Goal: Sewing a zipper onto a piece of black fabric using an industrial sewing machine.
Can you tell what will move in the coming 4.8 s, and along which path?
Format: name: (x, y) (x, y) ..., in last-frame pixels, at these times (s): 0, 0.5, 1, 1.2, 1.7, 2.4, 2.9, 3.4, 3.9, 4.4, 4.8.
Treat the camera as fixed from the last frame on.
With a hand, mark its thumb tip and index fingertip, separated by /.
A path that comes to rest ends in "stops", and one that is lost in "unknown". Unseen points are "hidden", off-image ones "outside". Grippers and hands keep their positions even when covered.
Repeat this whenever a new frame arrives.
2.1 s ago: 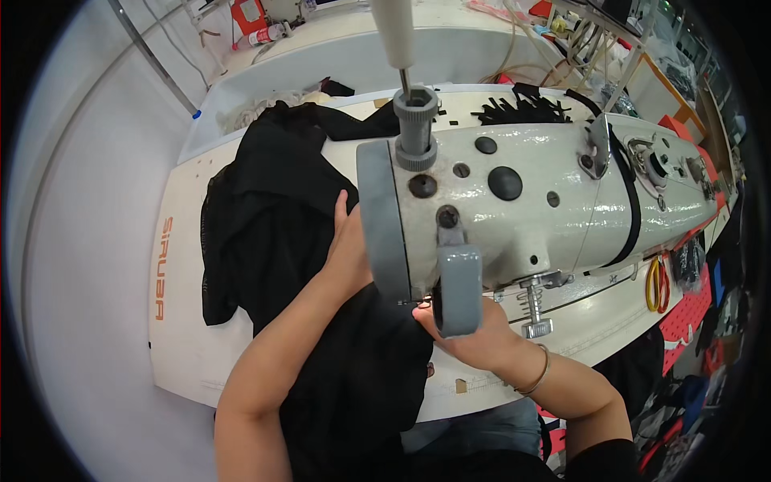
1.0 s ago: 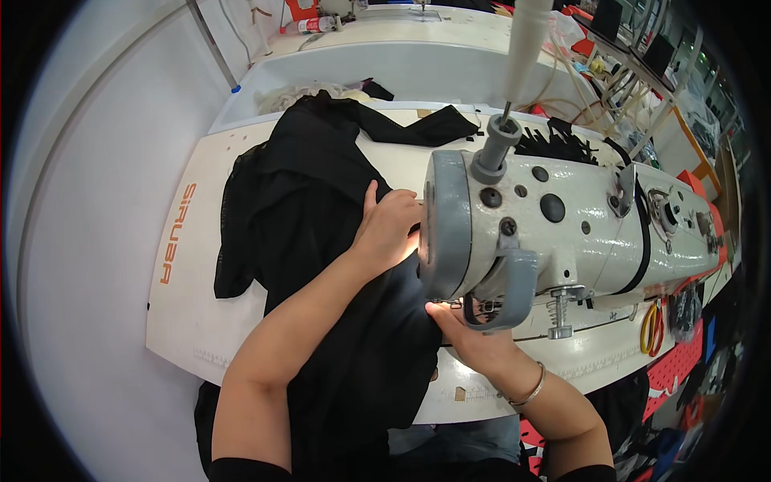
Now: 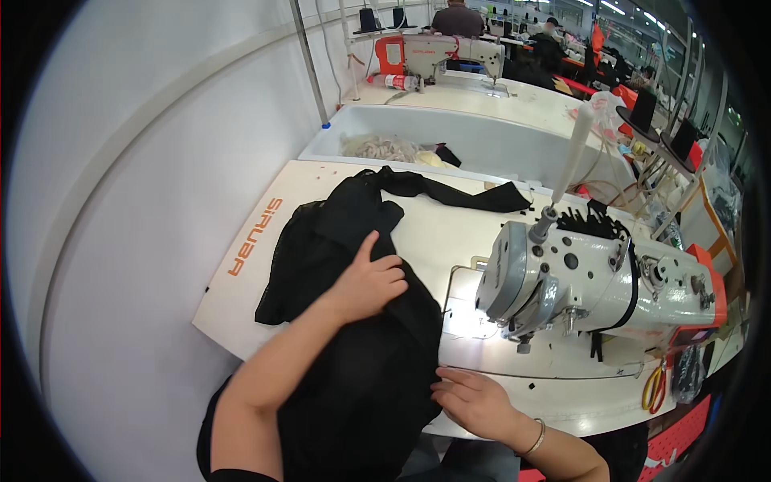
black fabric garment: (361, 328) (337, 398) (315, 383) (329, 306) (331, 350) (332, 347) (355, 340) (362, 331) (373, 316) (381, 321) (368, 336)
long black zipper: hidden hidden hidden hidden hidden hidden hidden hidden hidden (688, 360) (669, 408)
left hand: (392, 292)/(394, 289) (328, 387)/(314, 368) (267, 272)/(274, 258) (310, 285)/(336, 246) (327, 279)/(332, 261) (367, 215)/(363, 209) (411, 253)/(415, 225) (411, 288)/(410, 265) (395, 270)/(392, 249) (407, 276)/(406, 251) (409, 278)/(409, 247)
right hand: (448, 401)/(438, 395) (434, 414)/(427, 405) (429, 419)/(419, 405) (415, 420)/(405, 409) (428, 449)/(416, 439) (425, 462)/(413, 452) (424, 468)/(414, 459) (500, 452)/(495, 436) (679, 391)/(682, 389) (686, 371)/(686, 373) (668, 414)/(660, 426)

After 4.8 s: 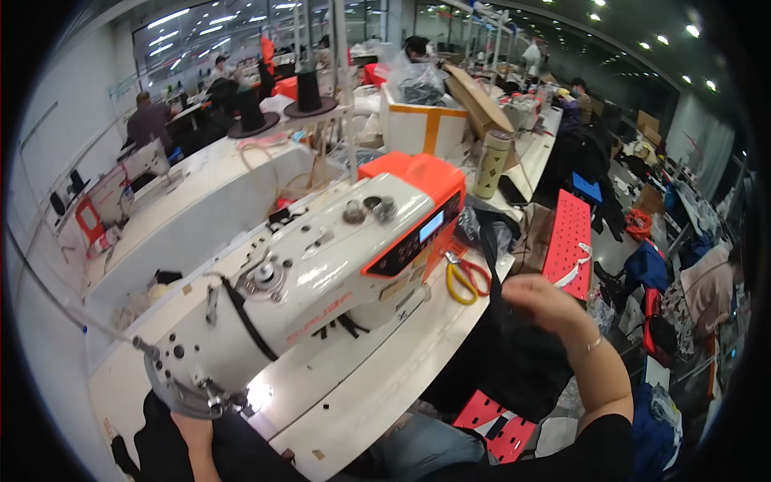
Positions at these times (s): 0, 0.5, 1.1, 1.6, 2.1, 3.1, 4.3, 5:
black fabric garment: (235, 455) outside outside outside outside outside outside outside
long black zipper: (496, 289) (308, 420) (319, 478) (236, 465) (242, 445) (278, 432) (294, 463) (293, 461)
left hand: (205, 400)/(184, 379) outside/(320, 480) (263, 475)/(257, 467) (155, 390)/(155, 394) (166, 365)/(161, 363) (233, 396)/(226, 394) (252, 436)/(250, 422) (252, 436)/(250, 423)
right hand: (502, 294)/(507, 306) (318, 450)/(333, 467) (288, 480)/(272, 476) outside outside (335, 472)/(318, 472) (283, 438)/(275, 434) (289, 443)/(279, 435)

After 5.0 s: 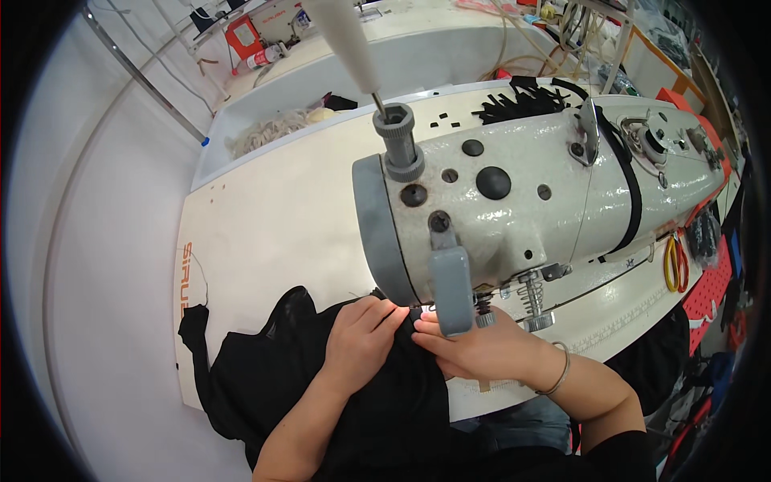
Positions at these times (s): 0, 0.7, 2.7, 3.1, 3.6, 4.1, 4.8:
black fabric garment: (304, 388) (303, 386) (325, 380) (341, 392) (346, 400) (347, 400) (352, 397)
long black zipper: (429, 380) (430, 378) (445, 372) stops
left hand: (390, 328)/(402, 312) (394, 327)/(407, 311) (421, 308)/(426, 297) (418, 316)/(425, 304) (413, 322)/(423, 309) (414, 320)/(420, 310) (417, 316)/(420, 309)
right hand: (437, 354)/(427, 338) (435, 350)/(423, 340) (453, 341)/(447, 318) (456, 340)/(459, 326) (456, 338)/(462, 327) (457, 332)/(454, 312) (451, 335)/(460, 320)

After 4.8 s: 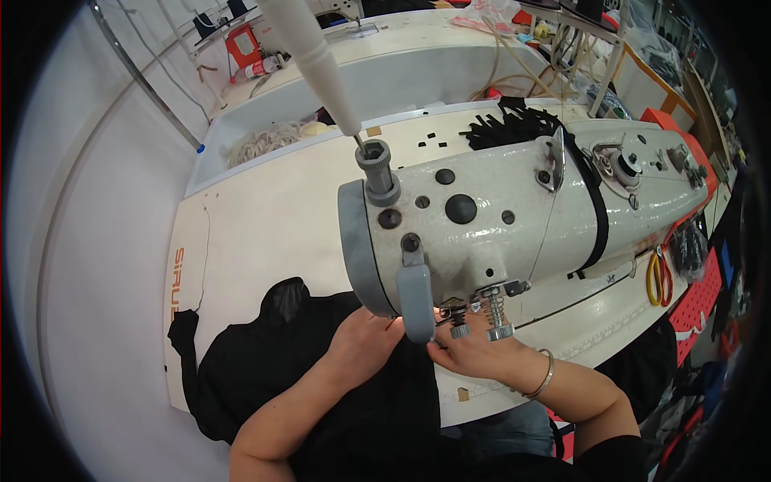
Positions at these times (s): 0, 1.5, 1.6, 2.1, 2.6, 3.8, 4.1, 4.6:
long black zipper: (428, 386) (429, 385) (429, 385) (429, 387) (428, 388) (428, 380) (428, 373) (426, 369)
left hand: (399, 328)/(403, 321) (398, 322)/(402, 313) (397, 321)/(402, 313) (394, 338)/(400, 326) (405, 347)/(401, 337) (406, 339)/(411, 323) (404, 327)/(406, 317) (415, 445)/(399, 417)
right hand: (433, 346)/(441, 332) (434, 334)/(442, 324) (435, 333)/(444, 323) (430, 352)/(423, 344) (447, 370)/(439, 366) (447, 361)/(438, 359) (445, 348)/(437, 346) (447, 420)/(440, 405)

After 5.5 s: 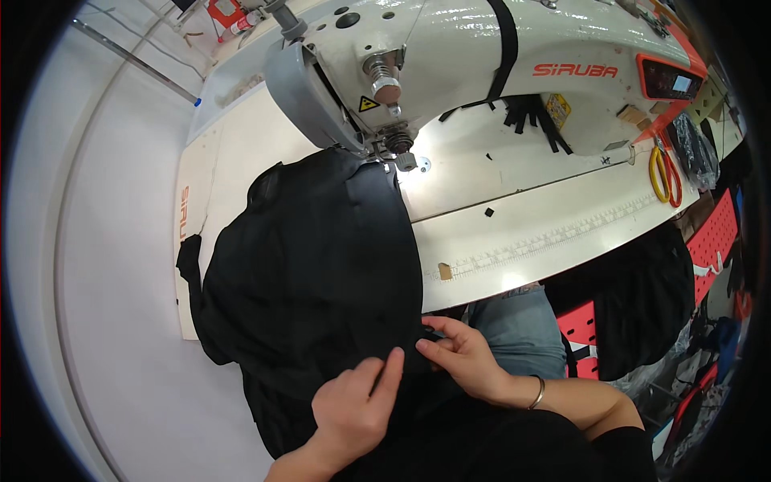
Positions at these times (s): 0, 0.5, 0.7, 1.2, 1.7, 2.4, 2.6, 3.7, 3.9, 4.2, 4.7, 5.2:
black fabric garment: (319, 289) (316, 293) (315, 292) (315, 290) (311, 296) (311, 293) (312, 294) (325, 292) (328, 294) (327, 284) (323, 265) (295, 252)
long black zipper: (407, 271) (409, 269) (411, 268) (412, 260) (408, 259) (409, 254) (414, 253) (420, 266) (425, 265) (423, 254) (415, 238) (414, 227)
left hand: (385, 377)/(393, 355) (408, 374)/(413, 357) (417, 372)/(416, 355) (415, 361)/(414, 351) (420, 365)/(420, 362) (428, 367)/(428, 356) (429, 361)/(422, 348) (382, 229)/(394, 204) (385, 232)/(395, 208) (384, 221)/(388, 202) (375, 207)/(380, 175) (386, 237)/(404, 217)
right hand: (417, 347)/(417, 326) (419, 344)/(409, 341) (429, 342)/(414, 342) (442, 346)/(425, 334) (443, 328)/(423, 329) (443, 334)/(430, 329) (449, 334)/(437, 326) (459, 343)/(446, 336) (464, 341)/(451, 333) (460, 328)/(445, 319) (447, 293)/(432, 284) (443, 268)/(431, 263)

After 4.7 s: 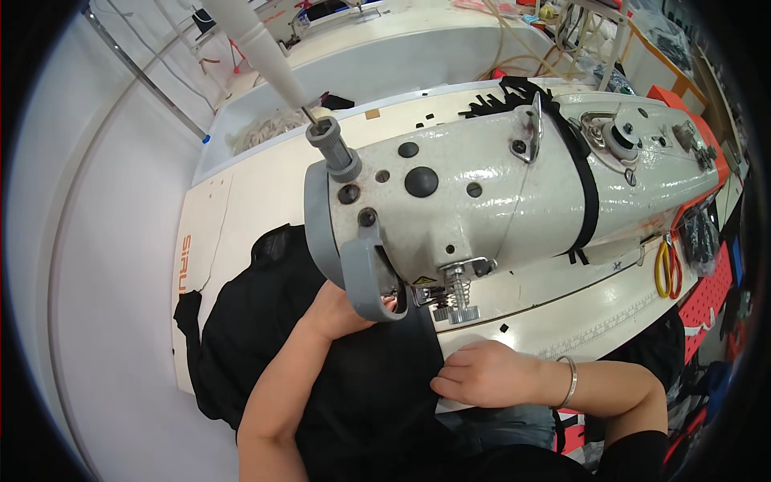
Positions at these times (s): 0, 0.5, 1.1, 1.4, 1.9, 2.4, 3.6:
black fabric garment: (337, 359) (308, 344) (305, 330) (297, 301) (302, 307) (302, 313) (299, 316)
long black zipper: (430, 340) (430, 330) (424, 325) (418, 334) (418, 334) (423, 344) (419, 343)
left hand: (391, 302)/(399, 273) (401, 336)/(420, 319) (394, 326)/(409, 299) (403, 297)/(406, 267) (405, 341)/(408, 321) (403, 331)/(416, 319) (407, 327)/(398, 323)
right hand: (455, 392)/(443, 384) (454, 369)/(443, 365) (450, 349)/(447, 345) (442, 330)/(438, 326) (434, 320)/(430, 315) (445, 330)/(445, 330) (448, 343)/(446, 338)

